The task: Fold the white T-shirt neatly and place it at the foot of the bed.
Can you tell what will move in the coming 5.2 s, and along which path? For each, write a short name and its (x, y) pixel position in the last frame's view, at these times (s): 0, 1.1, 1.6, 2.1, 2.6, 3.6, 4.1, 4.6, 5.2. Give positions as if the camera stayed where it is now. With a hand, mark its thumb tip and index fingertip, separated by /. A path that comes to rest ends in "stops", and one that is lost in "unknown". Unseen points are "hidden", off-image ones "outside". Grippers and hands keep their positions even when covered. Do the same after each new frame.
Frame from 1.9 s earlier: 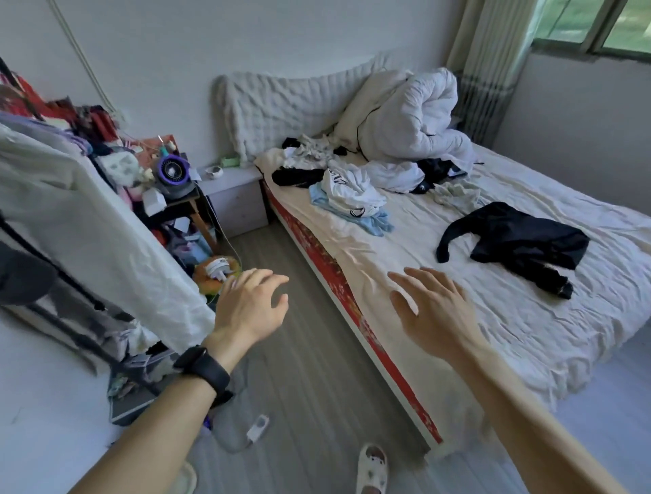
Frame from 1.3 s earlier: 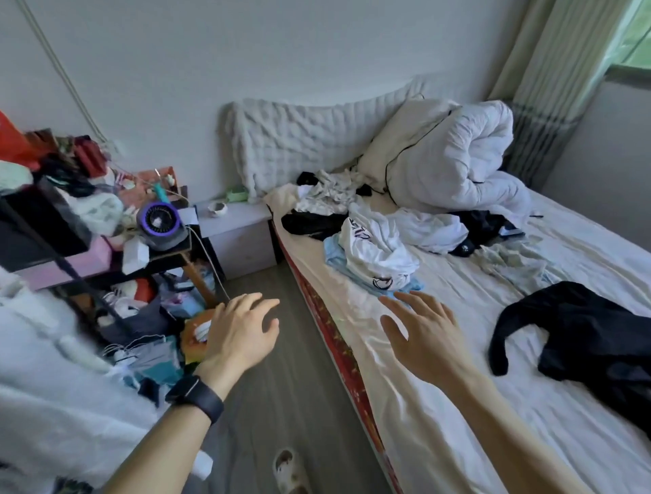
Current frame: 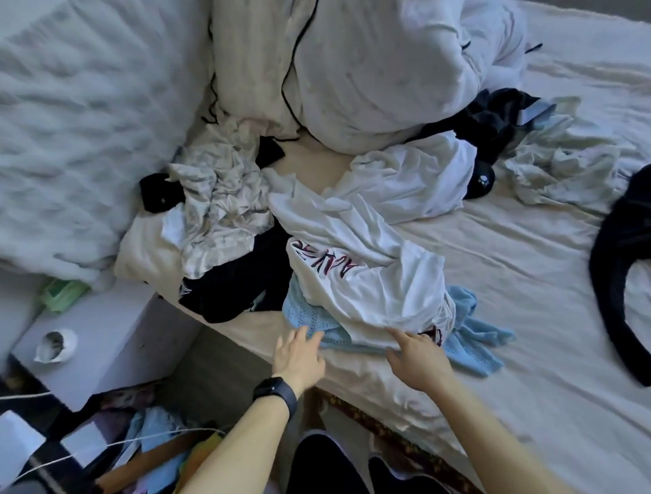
white ACHOCK T-shirt: (366, 273) (397, 193) (576, 183) outside outside outside (633, 282) (647, 299) (604, 331)
left hand: (319, 353)/(323, 328) (370, 74)/(369, 76) outside unknown
right hand: (389, 345)/(387, 323) (563, 133)/(561, 137) unknown

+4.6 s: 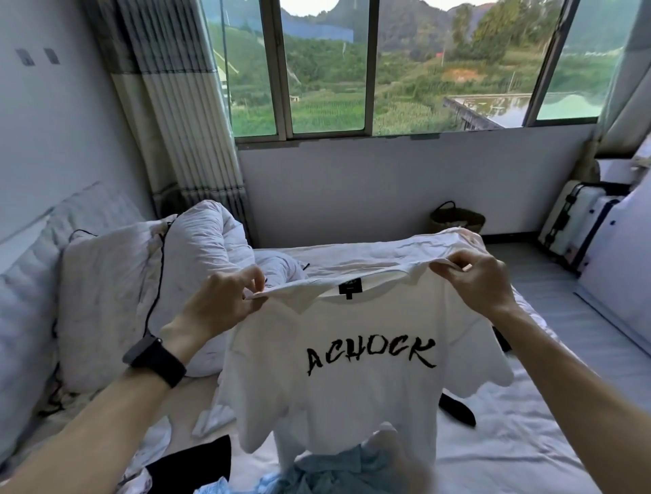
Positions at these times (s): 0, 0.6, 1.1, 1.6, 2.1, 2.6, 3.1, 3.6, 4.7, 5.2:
white ACHOCK T-shirt: (361, 367) (362, 387) (374, 440) (395, 464) outside (364, 455) (364, 452) (359, 449) (369, 481) (371, 491)
left hand: (269, 301)/(259, 292) (257, 321)/(236, 337) (236, 414)/(231, 408) outside/(207, 468) (245, 484)/(195, 474) (268, 354)/(245, 364) (304, 392)/(298, 377) outside outside outside
right hand: (430, 264)/(441, 272) (448, 312)/(483, 339) (526, 381)/(523, 378) outside (633, 386)/(635, 391) (449, 320)/(459, 326) (387, 383)/(396, 365) outside outside outside

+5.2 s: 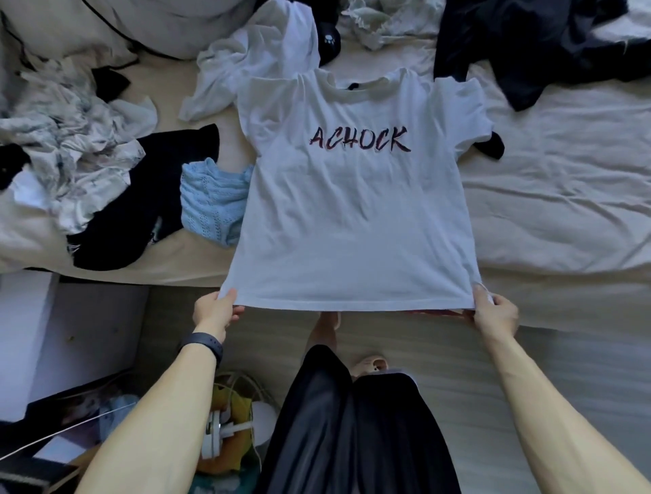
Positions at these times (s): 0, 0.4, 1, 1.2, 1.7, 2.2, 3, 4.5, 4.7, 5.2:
white ACHOCK T-shirt: (356, 194) (357, 199) (357, 198) (357, 198) (357, 198) (377, 176) (428, 172) (374, 186) (379, 186) (393, 183)
left hand: (233, 290)/(230, 293) (227, 299)/(224, 302) (283, 269)/(263, 254) (347, 198)/(341, 170) (356, 195)/(351, 170) (463, 102)/(452, 77) (520, 113)/(511, 103) (395, 114)/(400, 103) (438, 108)/(417, 111) (460, 97)/(447, 105)
right hand: (477, 286)/(474, 309) (486, 309)/(490, 308) (435, 279)/(454, 272) (389, 207)/(402, 194) (397, 200)/(410, 184) (477, 137)/(475, 147) (508, 155)/(502, 165) (435, 170)/(438, 181) (456, 159)/(445, 169) (450, 174)/(448, 175)

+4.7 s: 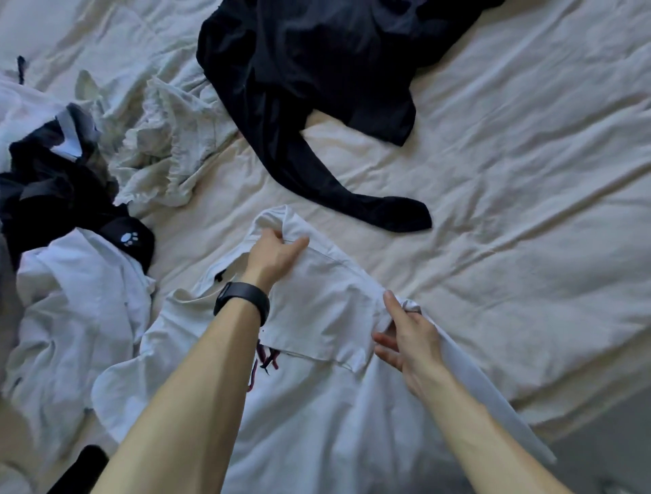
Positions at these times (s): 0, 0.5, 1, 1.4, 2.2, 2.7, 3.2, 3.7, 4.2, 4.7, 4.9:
white ACHOCK T-shirt: (320, 402) (334, 377) (327, 389) (319, 389) (301, 390) (286, 383) (274, 368) (287, 373) (287, 373) (241, 414) (215, 432)
left hand: (308, 234)/(289, 241) (323, 190)/(317, 203) (299, 251)/(285, 252) (291, 264)/(273, 256) (347, 335)/(305, 307) (181, 285)/(178, 281) (168, 259)/(169, 271) (240, 321)/(212, 303) (152, 392)/(132, 385) (108, 453)/(122, 445) (82, 482)/outside
right hand: (385, 291)/(382, 307) (392, 296)/(390, 300) (350, 320)/(359, 336) (351, 328)/(373, 360) (314, 290)/(300, 257) (247, 232)/(246, 226) (236, 212)/(248, 210) (245, 288)/(238, 258) (201, 319)/(202, 288) (73, 405)/(77, 392) (32, 427)/(31, 425)

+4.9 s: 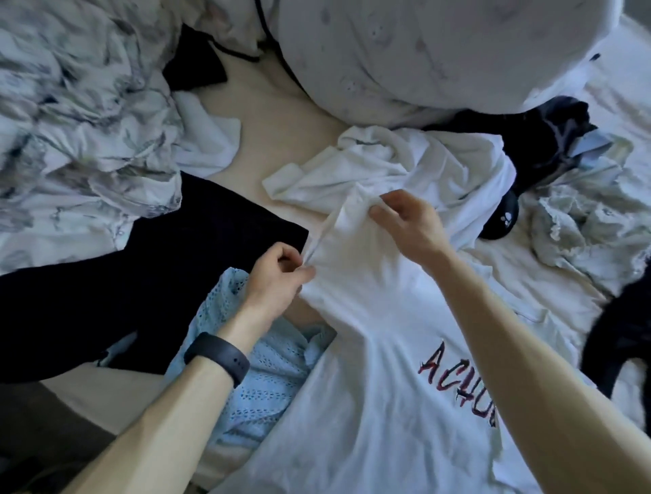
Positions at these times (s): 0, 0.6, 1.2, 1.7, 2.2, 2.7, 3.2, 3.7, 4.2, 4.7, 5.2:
white ACHOCK T-shirt: (427, 407) (445, 425) (444, 438) (430, 429) (434, 430) (417, 427) (417, 427) (421, 426) (424, 455) outside outside
left hand: (314, 268)/(301, 266) (412, 342)/(433, 330) (389, 371)/(372, 349) (363, 341)/(352, 346) (423, 270)/(397, 263) (434, 388)/(438, 344) (379, 469)/(398, 422) outside/(240, 476) outside outside outside
right hand: (372, 209)/(375, 207) (487, 313)/(486, 298) (447, 299)/(452, 310) (424, 255)/(426, 261) (458, 363)/(464, 357) (498, 387)/(515, 369) outside/(514, 489) outside outside outside outside

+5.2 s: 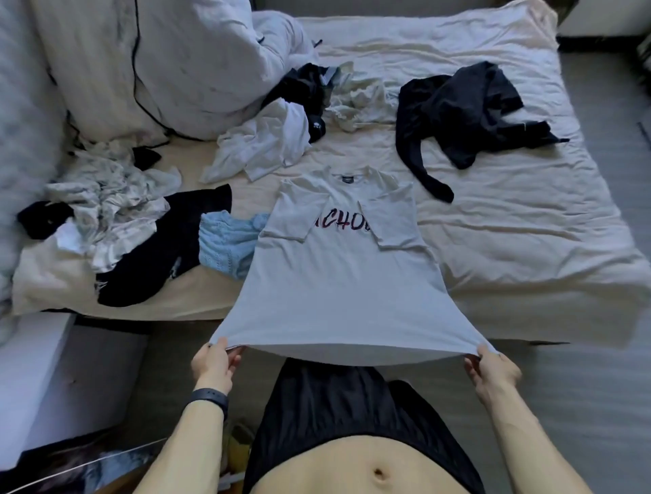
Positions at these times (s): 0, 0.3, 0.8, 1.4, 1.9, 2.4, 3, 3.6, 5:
white ACHOCK T-shirt: (344, 265) (345, 254) (343, 210) (344, 213) (347, 210) (347, 207) stops
left hand: (227, 343)/(228, 341) (222, 305)/(220, 300) (246, 190)/(246, 191) (280, 167)/(271, 169) (300, 172)/(298, 170) (303, 163)/(299, 165) (318, 215)/(316, 203) (270, 227)/(273, 234) (410, 243)/(407, 224)
right hand: (478, 349)/(486, 347) (471, 306)/(474, 303) (450, 207)/(453, 207) (413, 174)/(411, 171) (390, 164)/(393, 169) (392, 164)/(394, 167) (362, 209)/(368, 198) (366, 237)/(366, 248) (443, 230)/(448, 219)

